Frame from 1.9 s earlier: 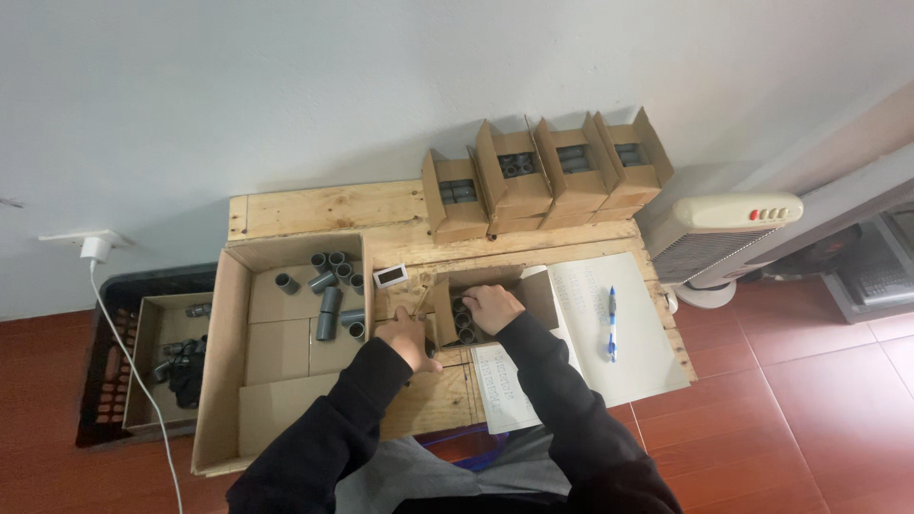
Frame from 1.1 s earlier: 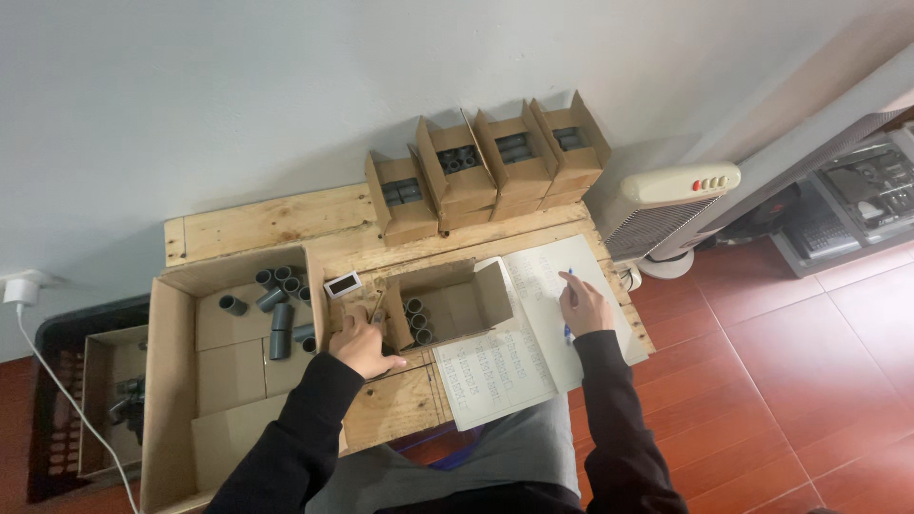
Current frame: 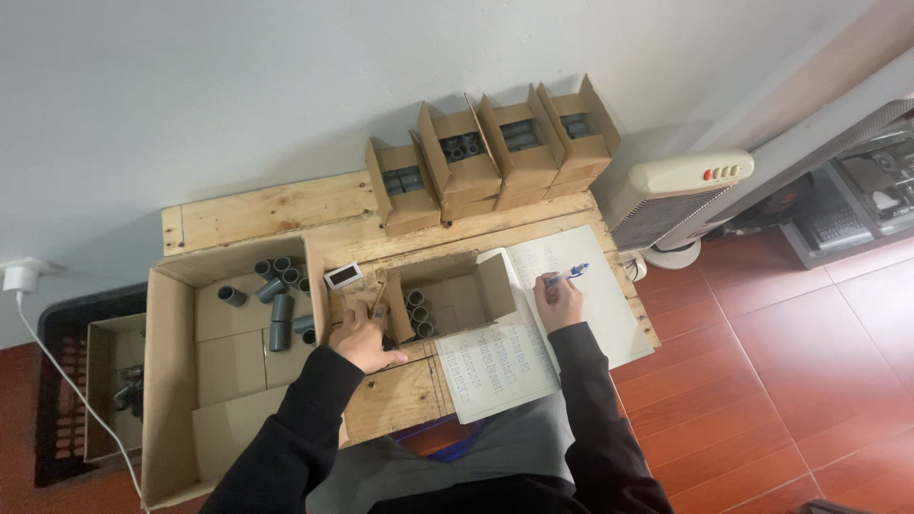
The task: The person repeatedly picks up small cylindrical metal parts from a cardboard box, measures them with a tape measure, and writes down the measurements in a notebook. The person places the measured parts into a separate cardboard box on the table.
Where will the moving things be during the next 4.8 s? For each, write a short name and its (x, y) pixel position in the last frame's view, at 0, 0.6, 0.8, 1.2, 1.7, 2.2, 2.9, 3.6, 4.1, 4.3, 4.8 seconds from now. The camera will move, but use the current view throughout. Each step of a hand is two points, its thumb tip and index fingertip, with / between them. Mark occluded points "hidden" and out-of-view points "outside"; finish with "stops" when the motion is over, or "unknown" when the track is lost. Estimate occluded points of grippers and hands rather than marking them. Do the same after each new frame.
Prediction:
blue and white pen: (567, 276) (580, 298) stops
black and yellow tape measure: (386, 343) (386, 343) (386, 343) (386, 343) (386, 343) (386, 343) (386, 343) (384, 331) (407, 299) stops
short gray cylindrical part: hidden hidden hidden hidden hidden (301, 409) (430, 252) (430, 239) stops
left hand: (409, 356)/(377, 315) (408, 360)/(378, 315) (407, 359)/(377, 316) (373, 332)/(368, 312) (323, 435)/(314, 425) (313, 426)/(294, 416) (391, 323)/(368, 303) (396, 345)/(374, 317) (414, 323)/(412, 265) stops
right hand: (537, 279)/(544, 289) (591, 281)/(574, 271) (596, 283)/(576, 271) (604, 289)/(584, 274) (519, 271)/(501, 262) (467, 267)/(449, 259) (423, 260)/(421, 242) (418, 245)/(426, 226) (427, 244)/(431, 220) stops

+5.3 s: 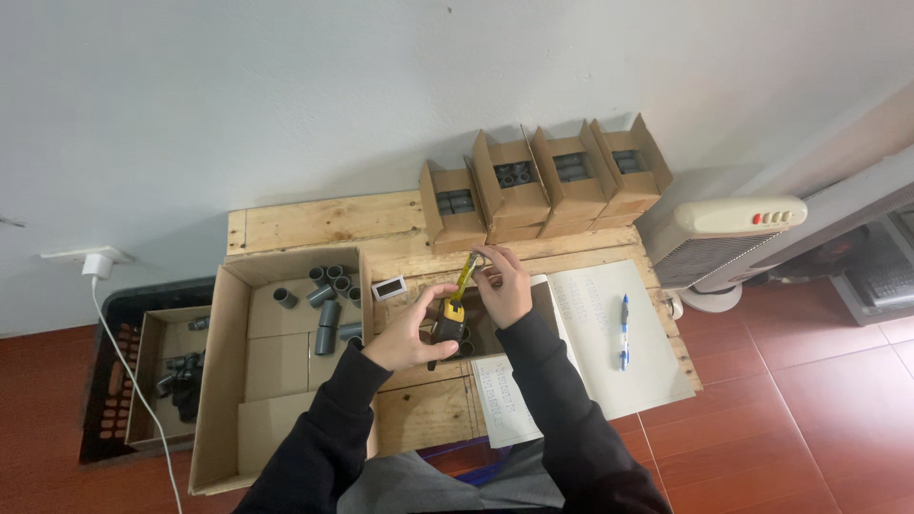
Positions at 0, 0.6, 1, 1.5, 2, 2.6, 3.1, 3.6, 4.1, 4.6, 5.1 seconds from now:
right hand: (476, 271)/(475, 247) (475, 269)/(475, 248) (473, 265)/(479, 244) (472, 263)/(469, 256) (474, 262)/(467, 252) (475, 264)/(468, 252) (476, 265)/(473, 243) (497, 261)/(488, 242) stops

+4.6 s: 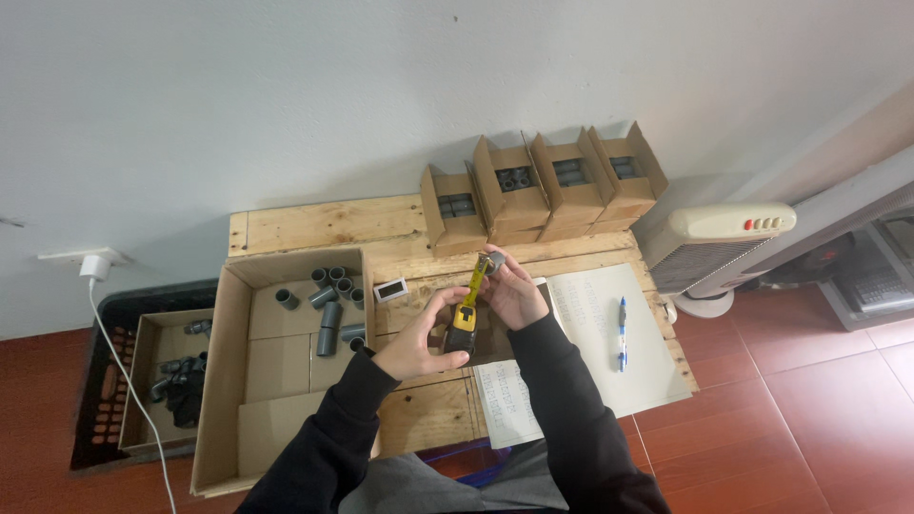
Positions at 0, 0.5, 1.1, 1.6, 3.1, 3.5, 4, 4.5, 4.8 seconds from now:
black and yellow tape measure: (461, 331) (461, 329) (462, 328) (461, 327) (413, 318) (420, 356) (421, 357) (416, 371) (416, 371)
short gray cylindrical part: (493, 263) (494, 261) (486, 263) (487, 263) (499, 268) (497, 272) (487, 280) (492, 311) (480, 343)
left hand: (470, 357)/(467, 289) (471, 355)/(467, 289) (471, 351)/(462, 285) (473, 351)/(464, 286) (434, 329)/(415, 301) (432, 378)/(415, 351) (433, 380)/(413, 354) (447, 377)/(430, 286) (447, 371)/(435, 286)
right hand: (501, 267)/(487, 245) (500, 267)/(489, 246) (481, 274)/(491, 251) (481, 275)/(490, 251) (509, 264)/(499, 252) (509, 269)/(498, 258) (497, 279)/(489, 267) (484, 320)/(488, 310) (483, 346)/(482, 336)

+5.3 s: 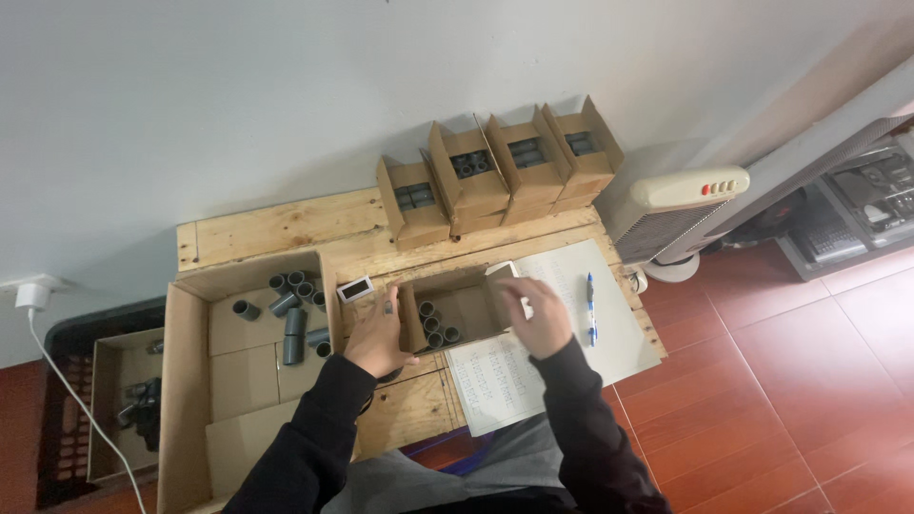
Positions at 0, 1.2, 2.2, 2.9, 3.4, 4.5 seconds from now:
blue and white pen: (591, 308) (578, 294) (580, 307) stops
short gray cylindrical part: (317, 336) (317, 336) (317, 336) (317, 336) hidden (418, 271)
left hand: (416, 363)/(394, 282) (419, 359)/(398, 284) (415, 360)/(397, 282) (415, 364)/(395, 280) (316, 323)/(325, 315) (373, 291)/(386, 284)
right hand: (506, 296)/(497, 286) (550, 298)/(552, 294) (559, 294)/(556, 285) (600, 299)/(582, 285) (556, 280)/(536, 268) (417, 286)/(410, 260)

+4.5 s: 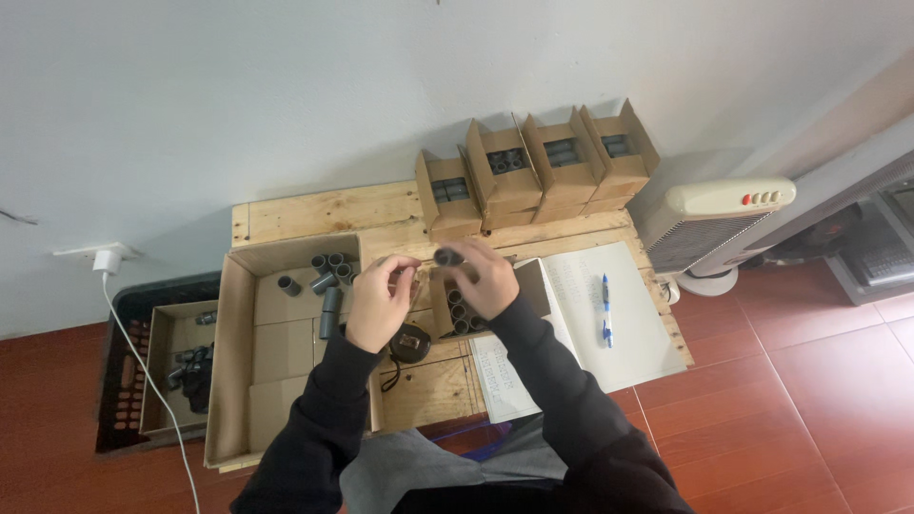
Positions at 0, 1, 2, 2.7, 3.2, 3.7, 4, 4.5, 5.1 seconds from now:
black and yellow tape measure: (408, 343) (429, 284) (438, 299) (438, 299) (439, 295) stops
short gray cylindrical part: (448, 258) (470, 241) (469, 244) (468, 243) (464, 237) stops
left hand: (407, 270)/(418, 265) (444, 304)/(439, 260) (445, 317)/(446, 271) (444, 316)/(445, 270) (448, 319)/(446, 268) (451, 316)/(445, 260) (457, 320)/(450, 265) stops
right hand: (447, 270)/(442, 245) (461, 249)/(462, 229) (461, 253)/(463, 230) (462, 253)/(462, 228) (456, 250)/(460, 228) (455, 231)/(452, 220) stops

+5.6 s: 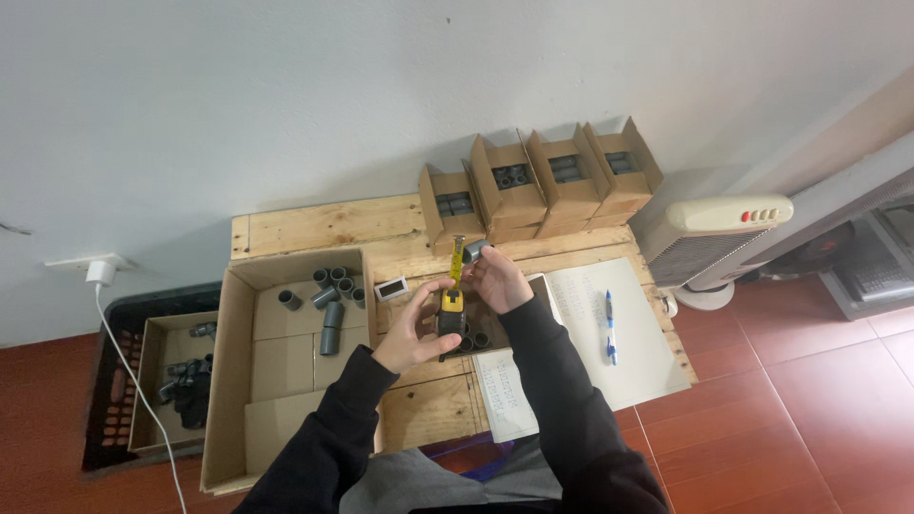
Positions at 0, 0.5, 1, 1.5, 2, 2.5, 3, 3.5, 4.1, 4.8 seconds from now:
black and yellow tape measure: (451, 314) (458, 323) (459, 323) (457, 323) (458, 322) (458, 323) (458, 323) (457, 323) (431, 304) (423, 349)
short gray cylindrical part: (476, 251) (475, 255) (479, 255) (478, 255) (482, 250) (476, 256) (477, 255) (477, 256) (483, 250) (483, 284)
left hand: (462, 342)/(453, 284) (466, 352)/(461, 294) (467, 351)/(461, 296) (468, 351)/(461, 295) (467, 349)/(457, 292) (467, 349)/(458, 293) (468, 349)/(458, 293) (468, 349)/(459, 292) (448, 329)/(433, 272) (434, 368)/(417, 333)
right hand: (481, 248)/(474, 251) (486, 249)/(471, 251) (489, 251)/(474, 254) (488, 251)/(471, 253) (481, 259)/(481, 237) (474, 263)/(476, 239) (473, 263)/(475, 240) (471, 263)/(474, 240) (487, 258)/(484, 237) (488, 287)/(483, 270)

